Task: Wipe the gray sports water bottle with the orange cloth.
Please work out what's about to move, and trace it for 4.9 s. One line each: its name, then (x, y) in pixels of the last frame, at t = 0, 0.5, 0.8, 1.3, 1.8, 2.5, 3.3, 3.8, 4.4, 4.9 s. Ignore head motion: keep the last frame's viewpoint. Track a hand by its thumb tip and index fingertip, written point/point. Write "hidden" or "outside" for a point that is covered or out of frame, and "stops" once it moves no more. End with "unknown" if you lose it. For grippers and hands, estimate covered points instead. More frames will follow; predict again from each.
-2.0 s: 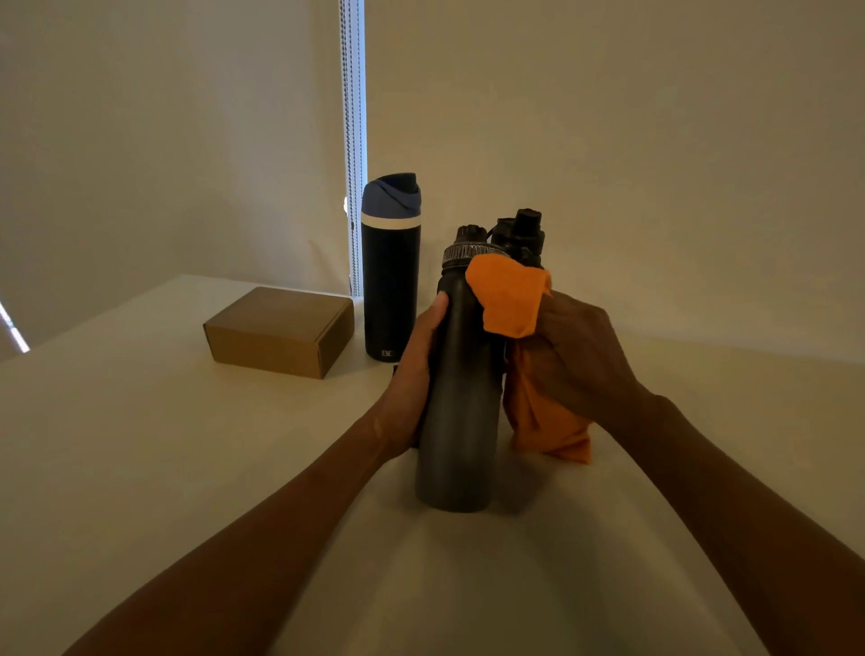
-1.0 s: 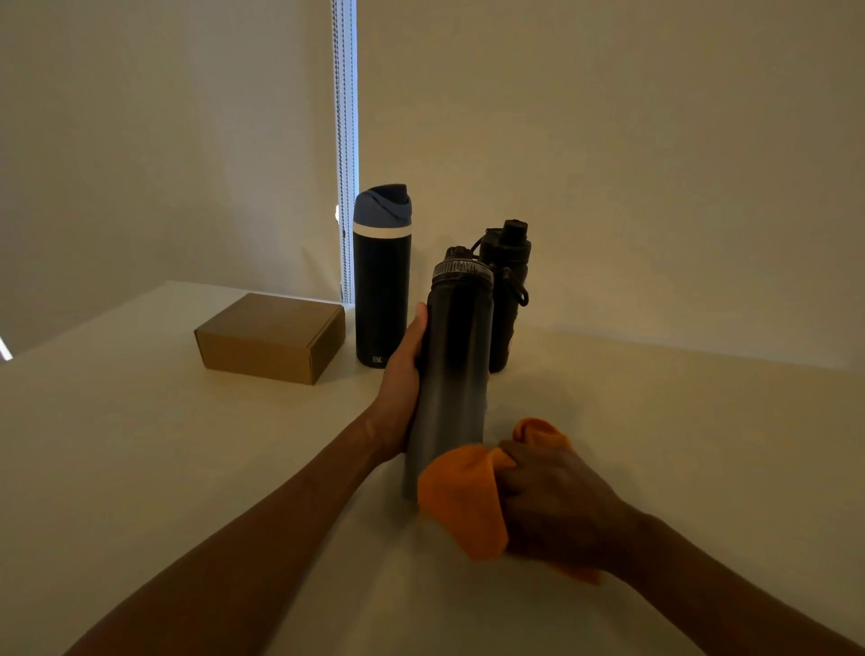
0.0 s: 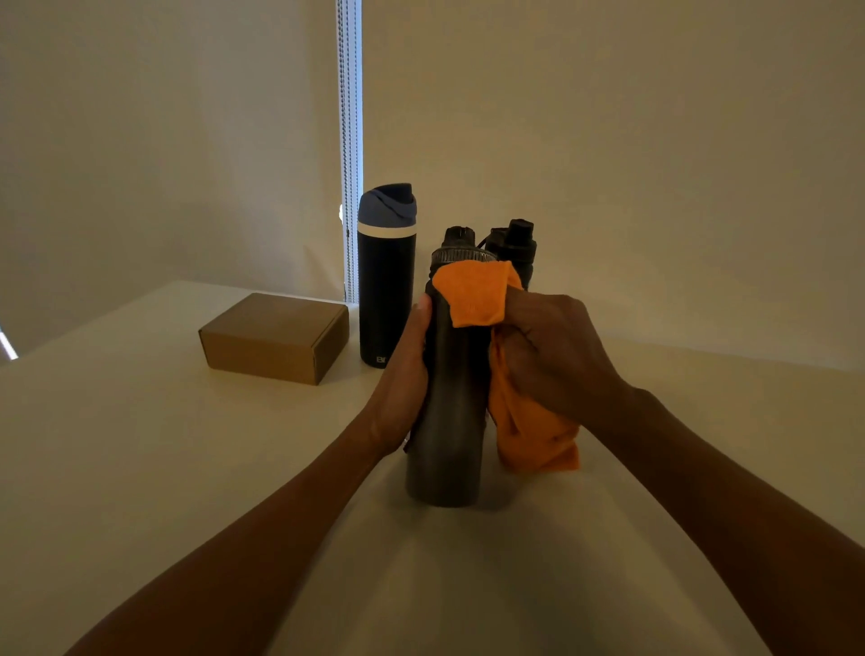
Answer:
gray sports water bottle: (453, 379) (446, 357) (450, 370) (446, 380) (451, 378) (453, 369) (453, 372) (458, 371) (440, 375) (424, 386)
orange cloth: (511, 379) (466, 429) (465, 500) (491, 381) (524, 381) (465, 462) (501, 376) (510, 366) (520, 365) (495, 372)
left hand: (422, 310)/(446, 304) (411, 308)/(448, 318) (418, 308)/(457, 321) (420, 315)/(459, 325) (424, 320)/(470, 330) (420, 310)/(468, 327) (428, 310)/(470, 307) (458, 304)/(458, 293) (436, 302)/(475, 309) (438, 297)/(477, 314)
right hand: (505, 313)/(492, 318) (484, 427)/(456, 422) (486, 511)/(462, 511) (503, 387)/(484, 368) (530, 311)/(506, 312) (491, 459)/(460, 463) (515, 341)/(498, 314) (528, 327)/(509, 295) (524, 280)/(545, 235) (523, 261)/(513, 257)

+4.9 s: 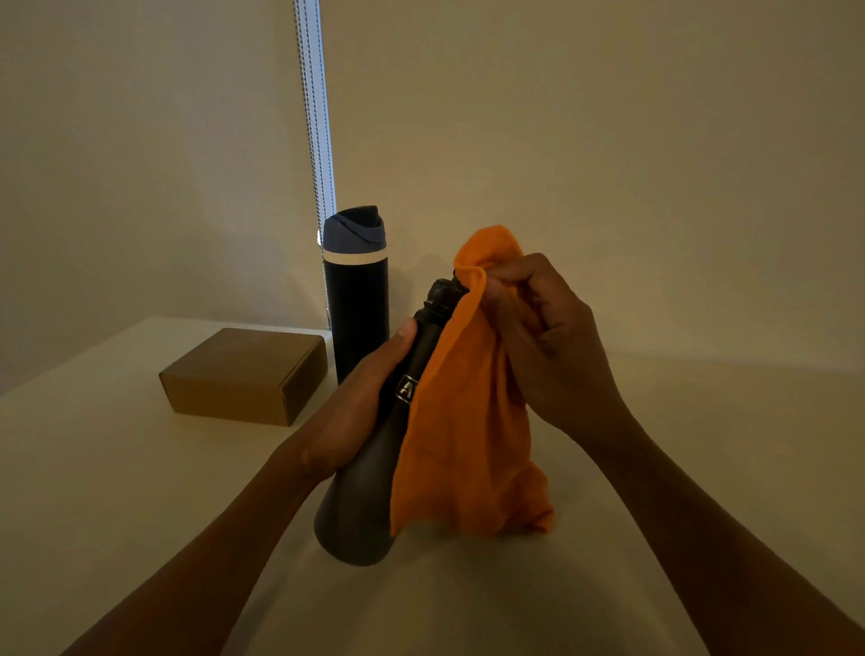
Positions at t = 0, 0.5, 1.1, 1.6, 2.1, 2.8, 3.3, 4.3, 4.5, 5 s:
gray sports water bottle: (389, 433) (403, 422) (392, 413) (393, 414) (396, 416) (394, 422) (394, 417) (403, 419) (389, 414) (387, 414)
orange cloth: (469, 413) (490, 404) (476, 421) (488, 413) (480, 431) (473, 440) (469, 437) (471, 436) (462, 437) (462, 435)
left hand: (401, 330)/(448, 346) (414, 326)/(457, 343) (378, 327)/(429, 337) (378, 321)/(433, 350) (383, 325)/(430, 337) (400, 325)/(440, 327) (394, 318)/(438, 337) (403, 320)/(447, 316) (390, 314)/(440, 310) (389, 312)/(444, 310)
right hand: (492, 285)/(482, 281) (481, 306)/(492, 260) (502, 308)/(486, 243) (521, 305)/(542, 305) (477, 337)/(482, 262) (479, 323)/(464, 283) (481, 328)/(464, 283) (481, 308)/(473, 289) (476, 319)/(471, 276) (477, 331)/(479, 285)

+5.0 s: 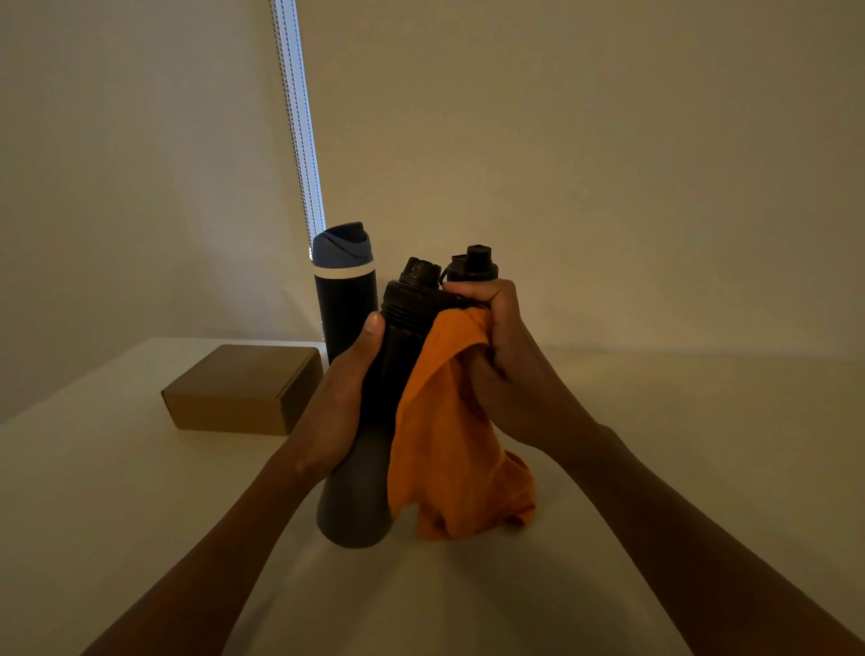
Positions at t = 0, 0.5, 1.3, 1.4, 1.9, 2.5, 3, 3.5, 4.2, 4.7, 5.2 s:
gray sports water bottle: (377, 417) (382, 420) (400, 425) (401, 426) (403, 432) (411, 427) (413, 431) (415, 435) (416, 434) (413, 431) (419, 438)
orange cloth: (449, 433) (452, 433) (460, 434) (459, 432) (463, 433) (469, 432) (472, 425) (472, 424) (474, 427) stops
left hand: (375, 322)/(425, 317) (386, 327)/(426, 324) (408, 345)/(428, 339) (407, 348)/(429, 339) (416, 358)/(428, 335) (418, 363)/(434, 340) (431, 370)/(433, 339) (431, 374)/(444, 358) (432, 367)/(441, 350) (436, 361)/(440, 344) (439, 372)/(441, 347)
right hand: (458, 335)/(458, 292) (452, 334)/(465, 293) (461, 320)/(484, 298) (467, 321)/(485, 300) (467, 322)/(485, 303) (465, 323)/(483, 299) (464, 314)/(481, 293) (490, 298)/(491, 303) (484, 305)/(483, 300) (475, 312)/(478, 294) (483, 306)/(483, 300)

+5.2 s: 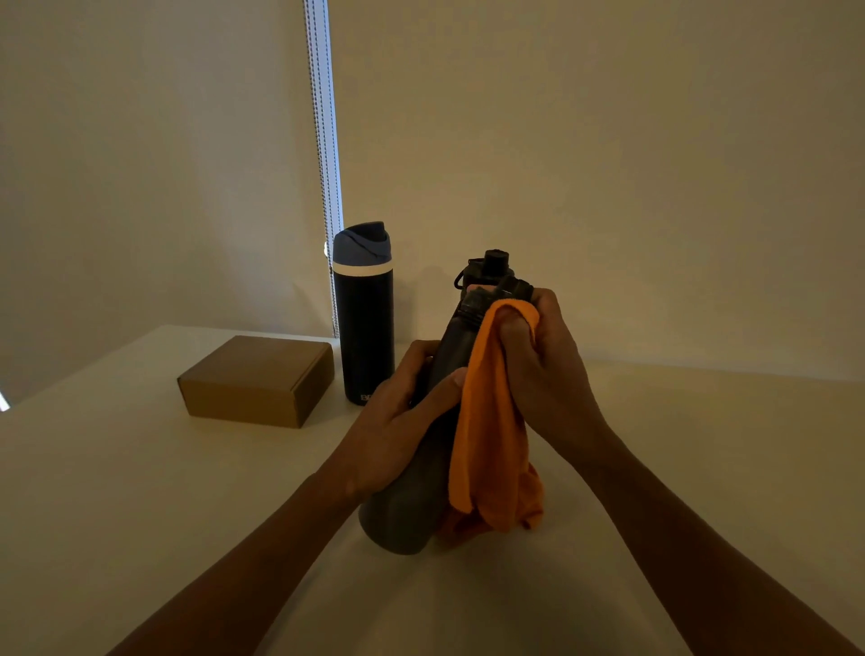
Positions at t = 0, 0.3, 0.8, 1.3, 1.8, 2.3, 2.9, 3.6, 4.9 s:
gray sports water bottle: (434, 436) (423, 430) (432, 431) (427, 427) (439, 427) (442, 431) (453, 432) (437, 436) (430, 410)
orange cloth: (492, 430) (486, 430) (490, 424) (486, 423) (490, 420) (493, 420) (506, 414) (495, 421) (512, 419)
left hand: (458, 372)/(458, 347) (442, 362)/(457, 355) (451, 366)/(458, 345) (443, 367)/(462, 367) (445, 373)/(459, 355) (458, 369)/(461, 349) (471, 380)/(458, 344) (452, 366)/(465, 368) (415, 346)/(445, 353)
right hand: (503, 310)/(502, 304) (488, 321)/(492, 295) (483, 322)/(495, 285) (499, 310)/(493, 294) (512, 305)/(498, 286) (509, 305)/(502, 285) (513, 296)/(501, 286) (485, 316)/(496, 287) (508, 320)/(507, 301)

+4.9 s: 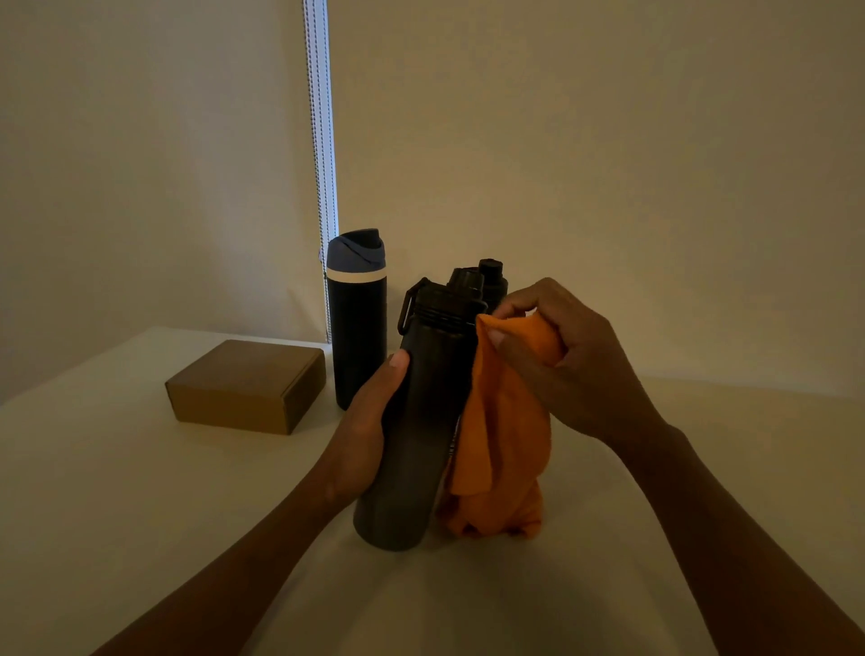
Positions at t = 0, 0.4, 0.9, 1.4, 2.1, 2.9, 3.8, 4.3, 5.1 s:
gray sports water bottle: (420, 419) (427, 420) (428, 420) (428, 422) (427, 421) (425, 417) (435, 420) stops
left hand: (407, 355)/(436, 361) (415, 358)/(423, 358) (414, 357)/(431, 347) (419, 353)/(435, 350) (416, 359)/(428, 353) (414, 356)/(428, 345) (434, 370)/(435, 347) (440, 374)/(435, 349) (449, 386)/(442, 345)
right hand: (500, 330)/(500, 311) (501, 339)/(504, 313) (495, 351)/(504, 323) (490, 350)/(507, 326) (506, 342)/(513, 312) (510, 341)/(516, 341) (509, 331)/(506, 320) (520, 336)/(511, 330) (526, 327)/(522, 321)

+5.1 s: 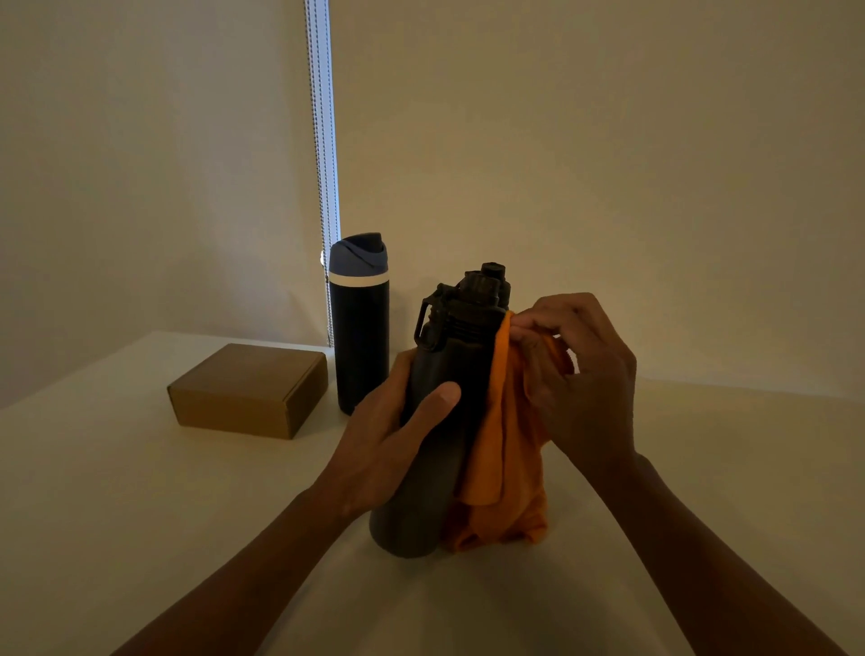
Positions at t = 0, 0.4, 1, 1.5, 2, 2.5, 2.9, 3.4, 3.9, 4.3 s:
orange cloth: (507, 436) (510, 422) (511, 424) (521, 416) (518, 420) (510, 424) (507, 426) (502, 424) (502, 421) (516, 420)
left hand: (453, 390)/(445, 349) (476, 404)/(431, 338) (448, 381)/(439, 340) (467, 390)/(444, 339) (450, 382)/(437, 336) (449, 380)/(434, 336) (447, 377)/(429, 335) (448, 379)/(427, 331) (459, 379)/(426, 325) (491, 423)/(444, 339)
right hand: (529, 331)/(526, 325) (520, 312)/(521, 296) (492, 339)/(489, 317) (517, 297)/(513, 263) (504, 318)/(513, 297) (493, 320)/(504, 301) (485, 332)/(491, 310) (484, 321)/(500, 296) (488, 316)/(501, 299) (495, 319)/(509, 300)

